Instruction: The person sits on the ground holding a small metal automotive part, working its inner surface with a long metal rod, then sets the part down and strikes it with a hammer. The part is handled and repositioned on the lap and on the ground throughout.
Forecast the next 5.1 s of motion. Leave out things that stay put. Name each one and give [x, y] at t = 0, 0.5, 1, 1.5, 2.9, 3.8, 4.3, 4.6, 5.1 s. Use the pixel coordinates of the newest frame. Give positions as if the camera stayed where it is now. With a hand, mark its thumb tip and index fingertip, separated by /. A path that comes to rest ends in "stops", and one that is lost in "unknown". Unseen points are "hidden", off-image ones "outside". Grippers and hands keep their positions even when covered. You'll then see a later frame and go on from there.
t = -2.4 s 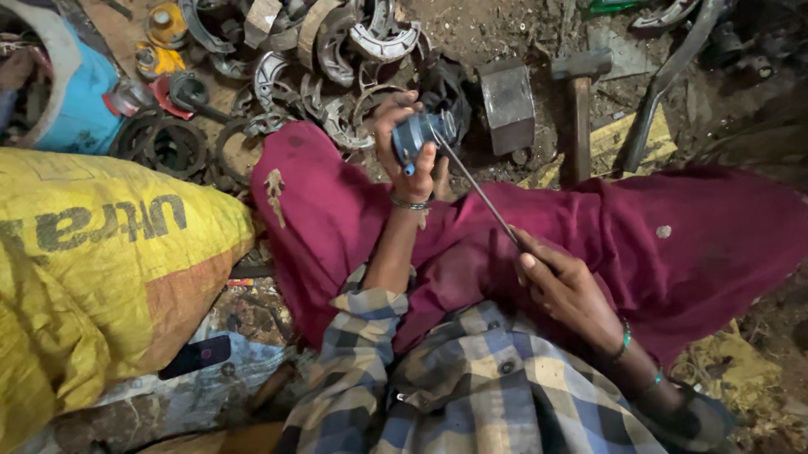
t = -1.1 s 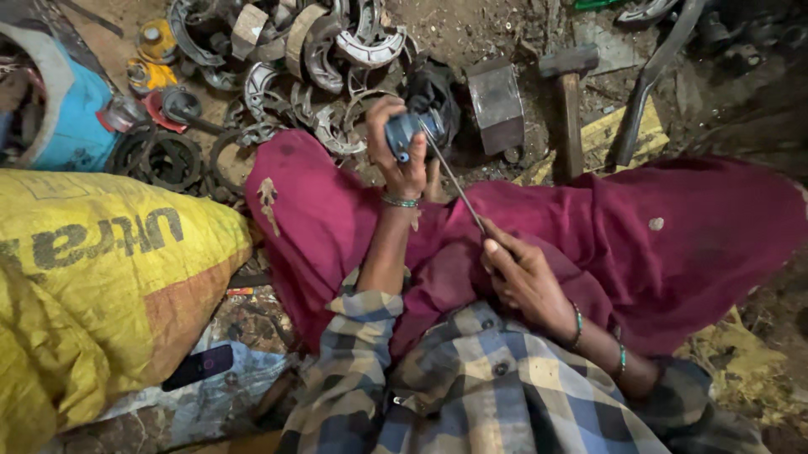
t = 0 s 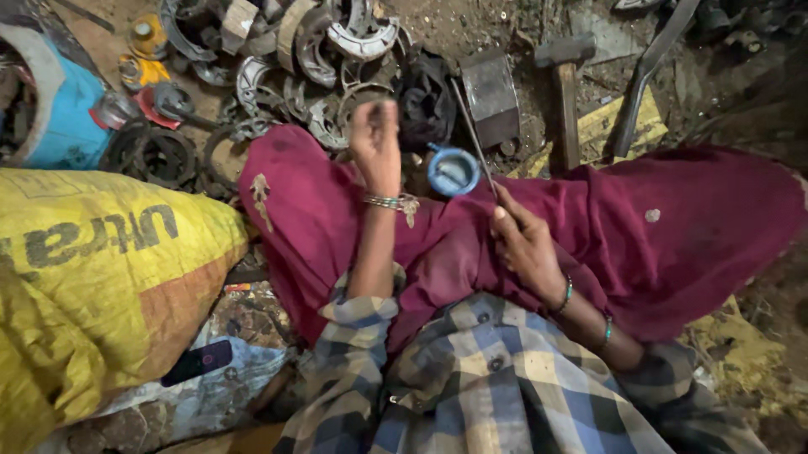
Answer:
small blue metal automotive part: [452, 172] [488, 176] [480, 147] [537, 116] [396, 102] [398, 100] [406, 105] [387, 105] [388, 107]
long metal rod with dark handle: [480, 154] [548, 131] [562, 136] [565, 67] [517, 139] [504, 140] [511, 155] [501, 155] [499, 150]
left hand: [393, 105]/[390, 100] [481, 184]/[488, 164] [468, 148]/[457, 159] [515, 142]/[513, 126] [332, 80]/[389, 58] [343, 80]/[383, 72] [339, 85]/[391, 61] [316, 84]/[378, 53] [318, 80]/[374, 59]
right hand: [498, 215]/[495, 186] [546, 201]/[548, 173] [549, 199]/[546, 192] [542, 135]/[552, 99] [570, 168]/[566, 141] [547, 171]/[542, 143] [560, 178]/[554, 158] [555, 183]/[547, 162] [552, 180]/[547, 155]

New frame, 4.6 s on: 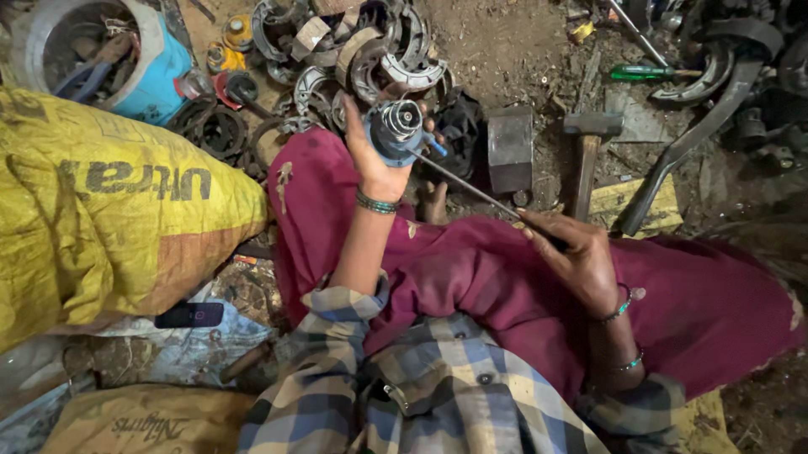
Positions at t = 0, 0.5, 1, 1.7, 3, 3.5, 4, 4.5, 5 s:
small blue metal automotive part: [395, 130] [396, 132] [393, 132] [392, 137] [346, 169] stops
long metal rod with dark handle: [486, 197] [486, 192] [465, 189] [476, 192] [399, 211] [406, 215] [396, 215] [402, 215] [413, 222]
left hand: [343, 99]/[401, 86] [345, 96]/[398, 90] [354, 112]/[392, 112] [359, 105]/[393, 108] [320, 147]/[346, 146] [318, 145]/[347, 146] [319, 147]/[347, 146] [322, 143]/[351, 143] [318, 146]/[355, 148]
right hand: [528, 234]/[525, 213] [527, 231]/[527, 208] [492, 231]/[493, 207] [513, 230]/[511, 207] [430, 254]/[429, 230] [445, 261]/[430, 230] [421, 253]/[415, 232] [426, 250]/[423, 228] [452, 242]/[443, 250]

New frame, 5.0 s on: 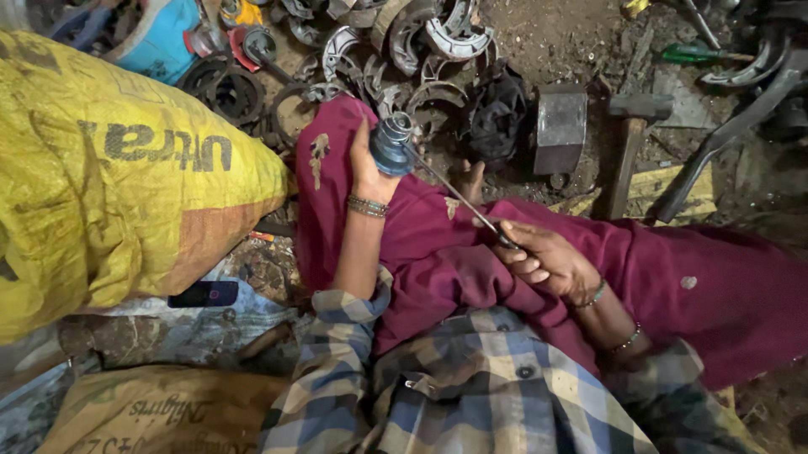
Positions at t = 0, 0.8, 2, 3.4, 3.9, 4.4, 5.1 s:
small blue metal automotive part: [393, 143] [400, 146] [398, 142] [409, 156] [404, 159] [412, 163] [409, 150]
long metal rod with dark handle: [467, 203] [467, 203] [455, 206] [463, 216] [465, 226] [485, 225] [463, 216]
left hand: [363, 117]/[404, 121] [372, 116]/[399, 116] [369, 117]/[392, 118] [372, 131]/[414, 132] [371, 127]/[417, 116] [389, 131]/[414, 127] [383, 124]/[396, 123]
right hand: [509, 226]/[499, 234] [493, 248]/[489, 222] [475, 248]/[475, 226] [490, 266]/[488, 233] [492, 271]/[486, 246] [528, 252]/[522, 275] [493, 258]/[482, 240]

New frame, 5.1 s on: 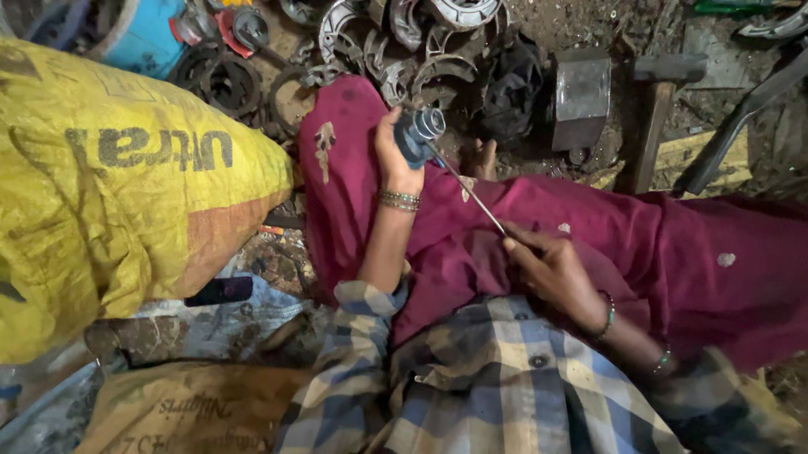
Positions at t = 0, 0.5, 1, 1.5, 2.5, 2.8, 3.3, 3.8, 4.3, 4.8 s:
small blue metal automotive part: [418, 135] [411, 143] [416, 145] [432, 153] [436, 137] [420, 141] [426, 145] [441, 147] [428, 134] [423, 126]
long metal rod with dark handle: [481, 204] [480, 181] [493, 217] [512, 211] [483, 193] [484, 191] [500, 219] [511, 212] [491, 202] [482, 199]
left hand: [389, 108]/[402, 106] [378, 119]/[404, 111] [386, 121]/[413, 112] [416, 120]/[445, 125] [413, 118]/[425, 116] [390, 118]/[409, 107] [401, 118]/[429, 115] [425, 116]/[448, 122] [405, 105]/[418, 107] [394, 101]/[408, 103]
right hand: [514, 248]/[501, 229] [520, 237]/[506, 211] [535, 255]/[517, 237] [564, 234]/[561, 263] [500, 232]/[496, 209] [518, 241]/[510, 214] [539, 258]/[528, 270] [550, 247]/[537, 256] [520, 245]/[509, 224] [504, 242]/[493, 222]

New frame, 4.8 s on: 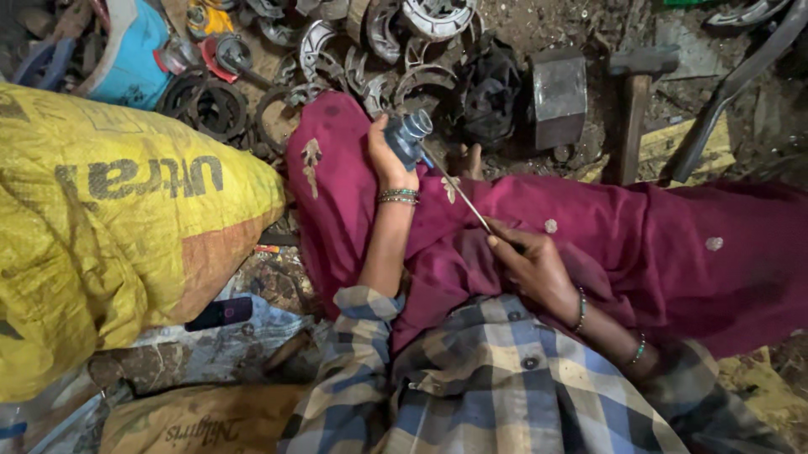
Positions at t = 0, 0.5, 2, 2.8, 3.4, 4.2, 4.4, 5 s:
small blue metal automotive part: [407, 136] [417, 146] [433, 155] [422, 147] [410, 135] [416, 146] [421, 146] [425, 147]
long metal rod with dark handle: [468, 203] [480, 188] [510, 215] [491, 204] [474, 198] [489, 214] [493, 215] [497, 211]
left hand: [376, 114]/[390, 115] [387, 128]/[407, 123] [419, 124]/[441, 126] [402, 120]/[419, 119] [381, 106]/[398, 106] [389, 125]/[414, 121] [395, 124]/[423, 118] [407, 120]/[427, 118]
right hand: [494, 244]/[482, 225] [511, 235]/[503, 214] [554, 247]/[538, 248] [526, 241]/[514, 225] [499, 237]/[485, 217] [524, 257]/[514, 234] [526, 255]/[515, 231] [533, 242]/[521, 246]

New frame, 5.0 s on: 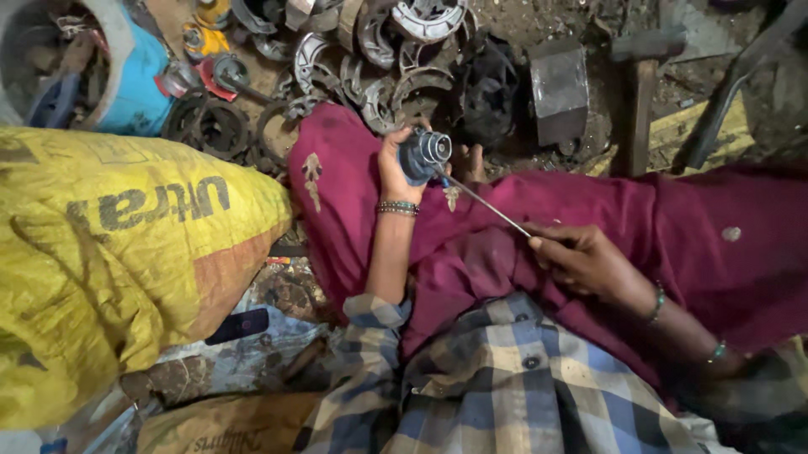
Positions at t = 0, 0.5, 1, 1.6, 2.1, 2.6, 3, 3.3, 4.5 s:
small blue metal automotive part: [424, 154] [414, 146] [426, 141] [440, 153] [467, 159] [466, 159] [467, 167] stops
long metal rod with dark handle: [501, 214] [483, 208] [472, 197] [539, 127] [492, 100] [498, 100] [480, 101] [478, 105] [502, 103]
left hand: [405, 128]/[424, 124] [387, 122]/[402, 119] [398, 123]/[408, 122] [416, 133]/[431, 121] [456, 156]/[466, 117] [456, 159]/[462, 127] [458, 167]/[465, 133] [460, 165]/[468, 133] [446, 142]/[476, 129]
right hand: [540, 244]/[528, 248] [512, 240]/[496, 220] [488, 221]/[475, 203] [534, 196]/[535, 188] [480, 174]/[491, 146] [477, 179]/[490, 145] [485, 190]/[487, 155] [487, 192]/[488, 157] [478, 187]/[495, 167]

